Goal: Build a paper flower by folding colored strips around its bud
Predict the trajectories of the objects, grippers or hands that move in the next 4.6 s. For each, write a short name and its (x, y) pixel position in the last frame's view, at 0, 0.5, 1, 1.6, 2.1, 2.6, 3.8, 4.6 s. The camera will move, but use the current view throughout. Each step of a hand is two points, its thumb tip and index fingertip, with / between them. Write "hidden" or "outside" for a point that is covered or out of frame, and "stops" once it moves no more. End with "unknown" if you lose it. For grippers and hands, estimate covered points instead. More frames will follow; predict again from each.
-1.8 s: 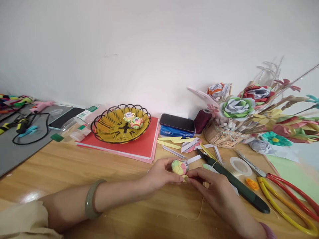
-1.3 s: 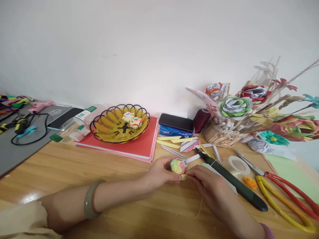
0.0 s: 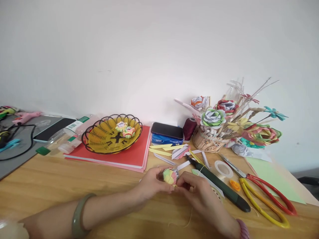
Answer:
multicolored folded paper flower: (170, 177) (169, 175) (170, 174) (169, 170) (170, 172) (171, 172) (174, 178) (173, 177)
left hand: (178, 191)/(177, 170) (178, 189)/(176, 169) (176, 188)/(175, 169) (171, 183)/(173, 159) (173, 184)/(172, 163) (173, 185)/(173, 159) (175, 186)/(178, 164) (178, 193)/(180, 162)
right hand: (178, 185)/(179, 192) (179, 182)/(174, 189) (177, 183)/(176, 189) (177, 174)/(178, 184) (177, 182)/(181, 188) (184, 173)/(190, 186) (187, 172)/(185, 171) (175, 180)/(180, 184)

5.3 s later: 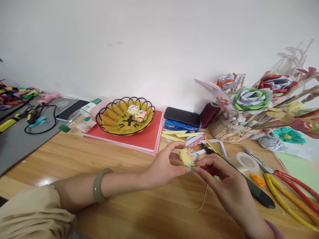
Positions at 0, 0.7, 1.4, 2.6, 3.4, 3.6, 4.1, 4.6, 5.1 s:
left hand: (193, 171)/(187, 146) (193, 170)/(188, 146) (190, 167)/(186, 146) (190, 169)/(186, 151) (189, 172)/(186, 150) (186, 171)/(184, 149) (187, 171)/(185, 151) (192, 173)/(187, 152) (191, 171)/(186, 150)
right hand: (194, 167)/(195, 168) (198, 167)/(198, 171) (194, 166)/(190, 163) (196, 167)/(191, 171) (194, 167)/(192, 171) (194, 167)/(190, 170) (195, 168)/(192, 175) (195, 170)/(196, 177) (193, 169)/(190, 170)

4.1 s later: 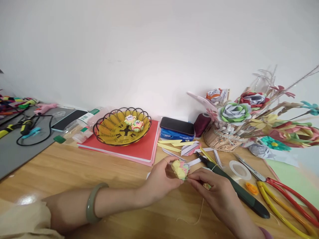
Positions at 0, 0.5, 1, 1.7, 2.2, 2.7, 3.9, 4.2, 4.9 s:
left hand: (183, 182)/(181, 161) (187, 184)/(183, 162) (186, 181)/(181, 159) (186, 183)/(181, 160) (186, 184)/(184, 163) (186, 183)/(182, 161) (185, 178)/(184, 158) (186, 181)/(184, 156) (188, 183)/(187, 160)
right hand: (190, 178)/(187, 185) (190, 180)/(191, 187) (188, 179)/(185, 181) (189, 180)/(187, 186) (185, 182)/(192, 189) (185, 180)/(192, 188) (192, 181)/(193, 189) (193, 174)/(194, 182) (197, 176)/(197, 181)

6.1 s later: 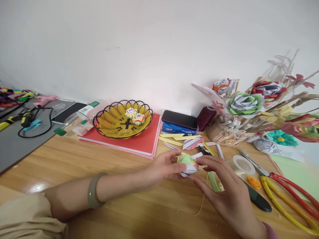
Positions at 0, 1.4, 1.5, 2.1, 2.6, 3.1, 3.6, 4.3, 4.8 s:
left hand: (190, 167)/(189, 157) (191, 172)/(185, 153) (191, 172)/(186, 154) (191, 172)/(185, 154) (190, 172)/(183, 154) (189, 172)/(184, 156) stops
right hand: (194, 175)/(195, 162) (194, 168)/(195, 168) (194, 169)/(195, 170) (192, 168)/(193, 167) (192, 170)/(189, 166) (191, 169)/(187, 171) (191, 170)/(189, 172) (192, 171)/(190, 170) (192, 169)/(189, 168)

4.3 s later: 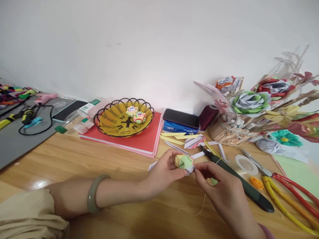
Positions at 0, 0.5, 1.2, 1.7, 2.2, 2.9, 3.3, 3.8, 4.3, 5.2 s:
multicolored folded paper flower: (184, 163) (185, 163) (185, 163) (185, 163) (184, 163) (186, 165) (188, 168) (189, 170) (189, 169) (189, 162)
left hand: (192, 173)/(185, 156) (191, 171)/(184, 155) (191, 172)/(185, 156) (192, 173)/(184, 156) (189, 172)/(183, 155) (190, 173)/(185, 156) (192, 179)/(187, 160) (193, 182)/(188, 162) (195, 181)/(189, 163) (191, 170)/(188, 153)
right hand: (194, 170)/(192, 170) (194, 169)/(191, 167) (195, 168)/(190, 170) (196, 169)/(191, 173) (194, 171)/(191, 174) (193, 175)/(189, 178) (193, 179)/(195, 187) (190, 182)/(197, 188) (189, 180)/(199, 186) (201, 166)/(196, 169)

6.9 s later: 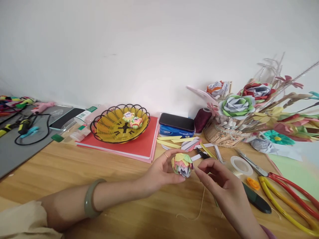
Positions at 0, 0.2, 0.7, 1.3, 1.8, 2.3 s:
multicolored folded paper flower: (182, 165) (183, 168) (188, 182) (183, 167) stops
left hand: (189, 183)/(186, 152) (189, 187)/(188, 154) (189, 183)/(191, 169) (185, 179)/(187, 157) stops
right hand: (196, 169)/(198, 172) (193, 170)/(193, 173) (198, 179)/(192, 178) (188, 175)/(190, 179) (187, 175)/(183, 177) (188, 175)/(189, 180)

